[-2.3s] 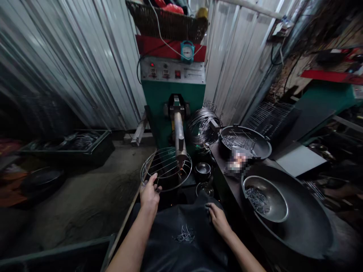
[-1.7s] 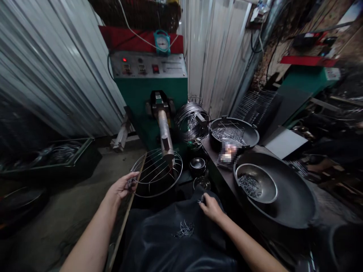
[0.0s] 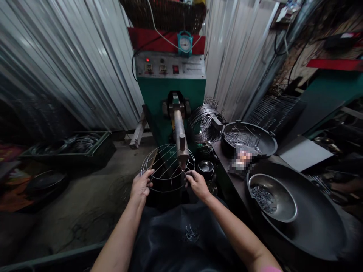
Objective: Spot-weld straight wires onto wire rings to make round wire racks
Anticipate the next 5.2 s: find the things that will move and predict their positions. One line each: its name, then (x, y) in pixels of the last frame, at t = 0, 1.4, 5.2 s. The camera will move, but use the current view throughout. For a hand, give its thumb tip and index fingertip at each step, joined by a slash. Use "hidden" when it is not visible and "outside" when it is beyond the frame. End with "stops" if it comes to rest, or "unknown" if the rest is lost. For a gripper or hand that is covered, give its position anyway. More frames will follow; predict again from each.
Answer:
right hand: (187, 176)/(185, 176) (185, 181)/(182, 182) (220, 191)/(218, 189)

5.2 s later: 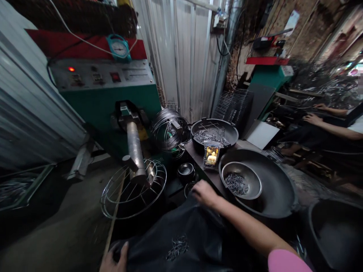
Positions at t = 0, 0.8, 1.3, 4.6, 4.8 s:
right hand: (195, 192)/(194, 190) (183, 240)/(182, 239) (186, 246)/(185, 243) (205, 224)/(202, 218) (203, 223)/(202, 219)

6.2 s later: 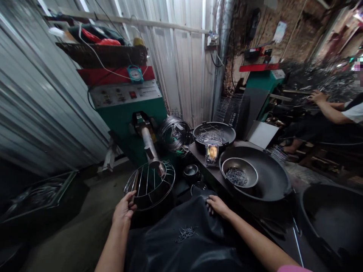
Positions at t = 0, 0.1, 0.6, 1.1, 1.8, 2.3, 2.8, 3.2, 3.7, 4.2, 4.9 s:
round wire rack: (150, 184) (149, 184) (150, 182) (147, 177) (147, 177) (146, 176) (147, 177) (147, 178) (150, 181) (149, 184) (145, 181)
left hand: (136, 190)/(130, 196) (136, 190)/(130, 195) (138, 188)/(131, 193) (135, 186)/(128, 191) (136, 185)/(129, 191) (136, 183)/(130, 189) (137, 183)/(132, 189) (138, 184)/(132, 191) (129, 187)/(129, 192) (135, 188)/(131, 191) (132, 188)/(126, 194)
right hand: (207, 201)/(206, 202) (206, 200)/(206, 201) (183, 184)/(182, 185) (167, 179)/(165, 180) (165, 182)/(164, 184) (164, 180)/(163, 181) (163, 178)/(162, 179) (183, 175)/(181, 174) (201, 198)/(196, 194) (200, 198)/(199, 197) (168, 181)/(167, 181)

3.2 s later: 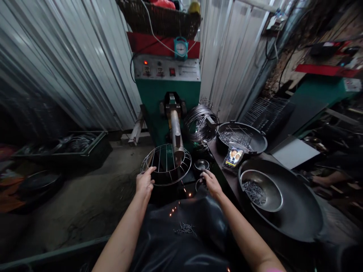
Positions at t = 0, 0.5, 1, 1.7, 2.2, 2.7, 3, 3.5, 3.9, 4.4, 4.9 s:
left hand: (156, 167)/(150, 171) (148, 167)/(147, 171) (153, 170)/(148, 171) (150, 169)/(143, 172) (153, 170)/(146, 172) (153, 170)/(145, 173) (153, 169)/(145, 171) stops
right hand: (201, 173)/(198, 171) (212, 202)/(207, 196) (210, 202)/(209, 200) (186, 175)/(184, 174) (183, 177)/(180, 177) (182, 177)/(179, 177) (181, 177)/(179, 177) (182, 175)/(181, 176) (181, 174)/(180, 175) (181, 171)/(180, 171) (182, 170)/(180, 171)

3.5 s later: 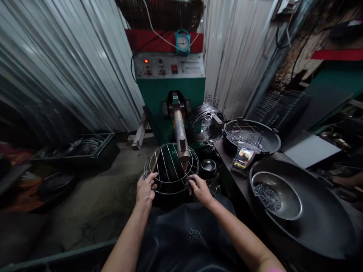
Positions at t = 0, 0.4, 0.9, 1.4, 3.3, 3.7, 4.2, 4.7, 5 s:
round wire rack: (171, 168) (170, 167) (169, 166) (169, 166) hidden (170, 178) (170, 172) stops
right hand: (189, 180)/(188, 181) (188, 179)/(187, 180) (188, 176)/(186, 176) (188, 175)/(186, 176) (223, 202)/(218, 200) (188, 189)/(184, 189) (189, 182)/(186, 182) (190, 177)/(187, 176) (189, 175)/(187, 176)

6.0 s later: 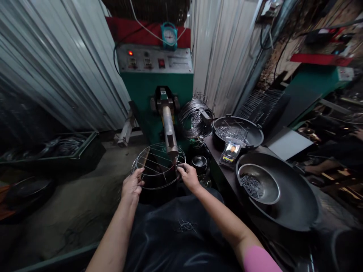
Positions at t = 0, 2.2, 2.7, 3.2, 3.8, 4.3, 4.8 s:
right hand: (178, 168)/(176, 168) (201, 220)/(196, 216) (213, 209)/(210, 203) (208, 204)/(208, 202) (193, 179)/(196, 180) (177, 175)/(175, 176) (177, 174)/(176, 174)

